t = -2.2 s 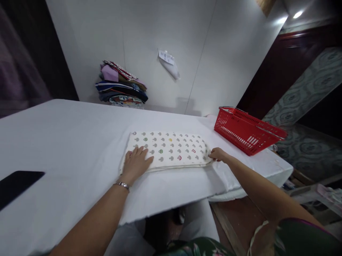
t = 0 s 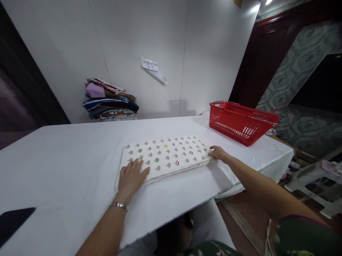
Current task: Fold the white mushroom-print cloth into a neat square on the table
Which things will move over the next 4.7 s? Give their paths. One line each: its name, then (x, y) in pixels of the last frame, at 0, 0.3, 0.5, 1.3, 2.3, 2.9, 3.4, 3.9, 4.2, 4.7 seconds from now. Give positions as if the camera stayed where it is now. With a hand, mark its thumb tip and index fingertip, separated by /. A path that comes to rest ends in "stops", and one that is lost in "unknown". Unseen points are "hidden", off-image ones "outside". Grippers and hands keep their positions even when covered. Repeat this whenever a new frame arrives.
white mushroom-print cloth: (165, 157) (164, 157) (165, 157) (170, 153) (170, 153) (170, 153) (170, 153) (170, 153) (170, 153) (173, 152)
left hand: (147, 168)/(141, 162) (147, 168)/(142, 161) (146, 169)/(141, 161) (147, 170)/(141, 163) (146, 147)/(139, 144) (144, 148)/(135, 145) (143, 146)/(137, 142) (143, 154)/(140, 148) (141, 159)/(137, 152) (132, 171)/(130, 162)
right hand: (208, 156)/(209, 150) (210, 156)/(209, 149) (206, 153)/(203, 145) (191, 149)/(192, 145) (189, 148)/(187, 146) (158, 150)/(160, 143) (172, 142)/(174, 136) unknown

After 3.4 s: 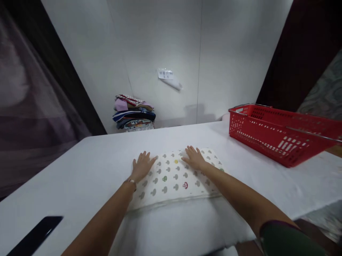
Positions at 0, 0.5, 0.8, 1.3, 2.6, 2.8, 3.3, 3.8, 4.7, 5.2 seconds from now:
white mushroom-print cloth: (176, 175) (176, 175) (176, 175) (181, 174) (182, 172) (182, 173) (182, 174) (183, 177) (180, 177) (177, 181)
left hand: (154, 160)/(149, 155) (153, 168)/(151, 161) (151, 175)/(148, 166) (141, 187)/(142, 176) (142, 184)/(140, 175) unknown

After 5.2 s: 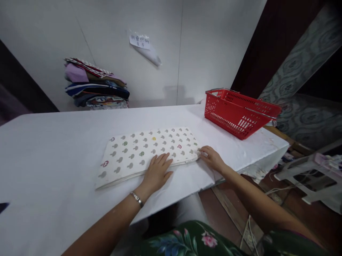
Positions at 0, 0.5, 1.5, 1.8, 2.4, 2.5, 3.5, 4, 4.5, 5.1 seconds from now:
left hand: (171, 170)/(173, 160) (173, 163)/(175, 160) (172, 164)/(176, 159) (182, 163)/(184, 158) (189, 150)/(188, 151) (190, 150)/(189, 150) (193, 151)/(194, 151) (193, 150)/(193, 150) (195, 153)/(197, 151) (196, 153)/(198, 150)

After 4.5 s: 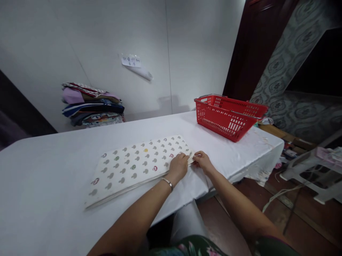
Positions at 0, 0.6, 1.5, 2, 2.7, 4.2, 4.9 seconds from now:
left hand: (186, 162)/(189, 160) (188, 162)/(190, 158) (188, 163)/(192, 158) (176, 169)/(183, 163) (121, 194)/(124, 185) (117, 174)/(113, 167) (124, 157)/(118, 153)
right hand: (193, 157)/(195, 155) (191, 158)/(192, 153) (192, 154)/(193, 152) (192, 156)/(193, 152) (194, 156)/(193, 152) (174, 154)/(174, 147) (166, 144)/(170, 139)

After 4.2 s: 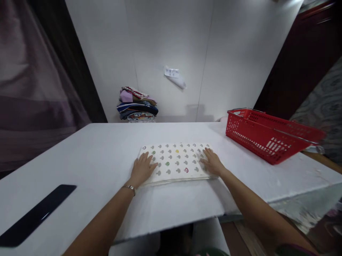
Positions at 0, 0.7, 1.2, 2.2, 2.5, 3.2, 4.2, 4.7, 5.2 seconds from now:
left hand: (156, 164)/(151, 157) (159, 151)/(154, 146) stops
right hand: (204, 160)/(204, 152) (195, 148)/(199, 144) (198, 145)/(199, 141) (189, 149)/(189, 143) (195, 151)/(196, 145) (204, 159)/(205, 154) (199, 174)/(196, 168) (190, 179)/(186, 176) (190, 177)/(187, 176)

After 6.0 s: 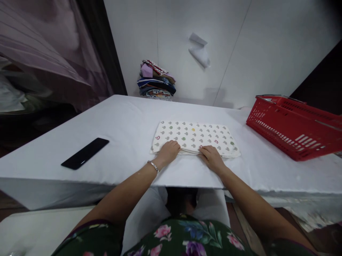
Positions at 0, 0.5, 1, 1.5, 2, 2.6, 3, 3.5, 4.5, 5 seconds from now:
left hand: (181, 149)/(179, 150) (179, 149)/(180, 149) (180, 151)/(183, 149) (181, 149)/(182, 150) (180, 150)/(180, 152) (178, 150)/(181, 150) (178, 152)/(183, 153) (181, 151)/(183, 152) (175, 151)/(183, 148) (157, 149)/(165, 145)

